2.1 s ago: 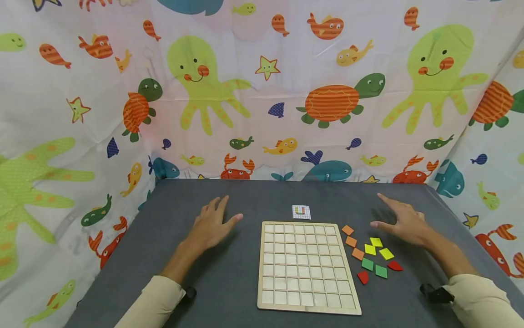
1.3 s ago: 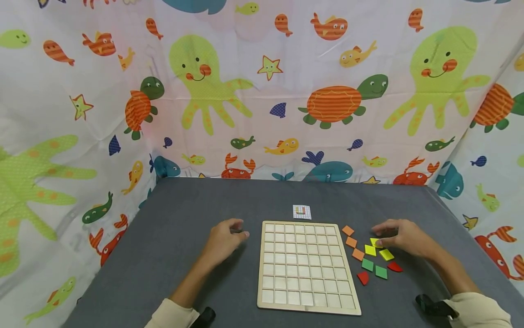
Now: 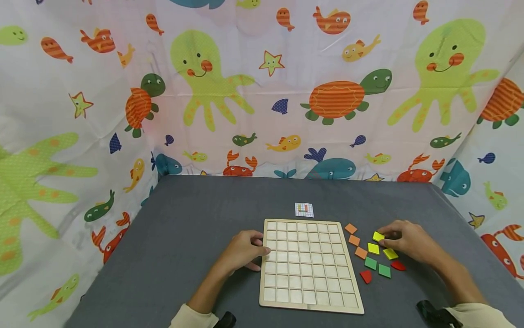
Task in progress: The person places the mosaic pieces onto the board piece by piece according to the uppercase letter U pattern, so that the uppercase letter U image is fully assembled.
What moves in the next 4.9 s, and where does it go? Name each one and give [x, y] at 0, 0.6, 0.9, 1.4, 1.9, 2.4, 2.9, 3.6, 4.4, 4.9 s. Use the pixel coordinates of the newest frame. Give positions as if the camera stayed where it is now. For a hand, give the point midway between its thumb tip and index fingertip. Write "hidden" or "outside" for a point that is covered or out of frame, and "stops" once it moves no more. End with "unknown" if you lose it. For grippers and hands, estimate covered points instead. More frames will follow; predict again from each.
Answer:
yellow square tile: [378, 237] [351, 231] [338, 229] [322, 228] [304, 231] [292, 233] [284, 233] stops
right hand: [377, 238] [350, 232] [339, 231] [323, 229] [306, 231] [294, 232] [286, 233] [284, 233] [283, 232] [295, 231]

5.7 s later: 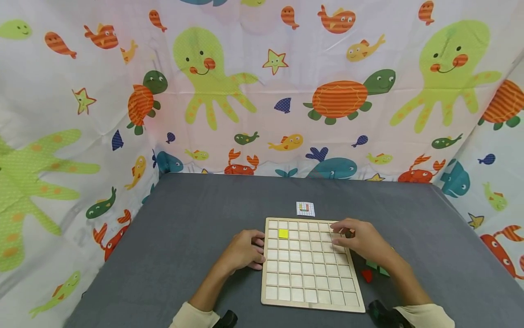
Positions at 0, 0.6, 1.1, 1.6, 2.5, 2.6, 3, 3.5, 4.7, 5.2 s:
yellow square tile: [374, 248] [374, 248] [374, 248] [374, 247] [368, 242] [365, 241] [352, 238] [332, 241] [295, 238] [285, 243]
right hand: [331, 233] [355, 230] [370, 236] [372, 244] [368, 242] [364, 241] [350, 238] [331, 241] [294, 237] [285, 242]

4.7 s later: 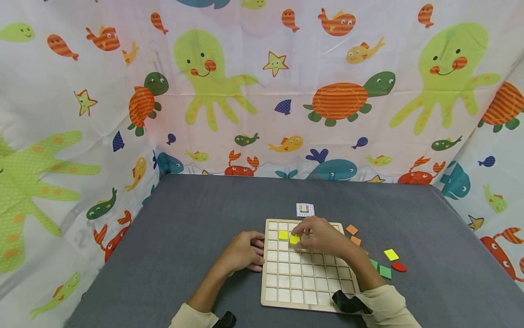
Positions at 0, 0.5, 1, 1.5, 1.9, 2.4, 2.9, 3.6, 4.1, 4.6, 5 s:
yellow square tile: [295, 240] [285, 244] stops
yellow square tile: [391, 255] [391, 255] [391, 255] [391, 255] [391, 255] [391, 255] [391, 255] [391, 255] [391, 255] [384, 245] [384, 246]
right hand: [294, 239] [285, 243] [285, 244] [284, 243] [289, 243] [309, 240] [329, 235] [359, 237] [379, 244] stops

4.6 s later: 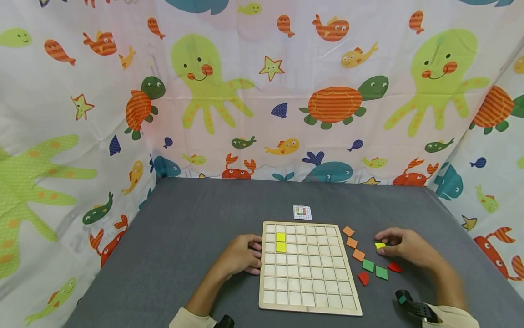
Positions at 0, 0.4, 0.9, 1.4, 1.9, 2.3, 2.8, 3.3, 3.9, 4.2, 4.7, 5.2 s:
yellow square tile: [380, 246] [380, 247] [378, 245] [367, 240] [344, 234] [327, 234] [311, 239] [294, 248] [285, 257] [283, 257] stops
right hand: [376, 244] [378, 245] [379, 245] [366, 239] [344, 235] [328, 235] [313, 238] [297, 248] [287, 256] stops

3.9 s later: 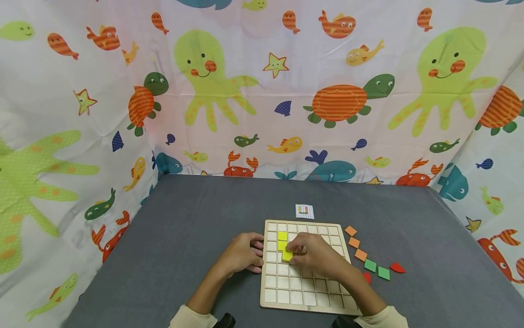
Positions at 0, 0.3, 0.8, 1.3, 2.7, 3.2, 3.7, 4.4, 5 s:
red quarter-circle tile: [397, 268] [397, 268] [397, 268] [397, 268] hidden hidden hidden [411, 272] [408, 271]
right hand: [289, 255] [288, 255] [286, 255] [285, 256] [332, 247] [356, 250] [378, 255] [403, 265] [401, 265]

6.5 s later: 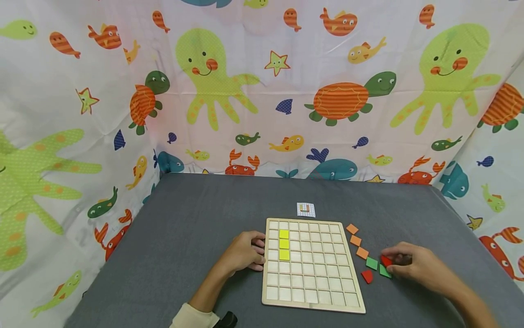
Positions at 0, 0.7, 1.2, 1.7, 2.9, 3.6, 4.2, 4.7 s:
red quarter-circle tile: [386, 261] [338, 256] [316, 260] [298, 261] [285, 266] stops
right hand: [382, 259] [336, 255] [314, 259] [296, 261] [285, 263] [301, 258] [327, 255] [351, 255]

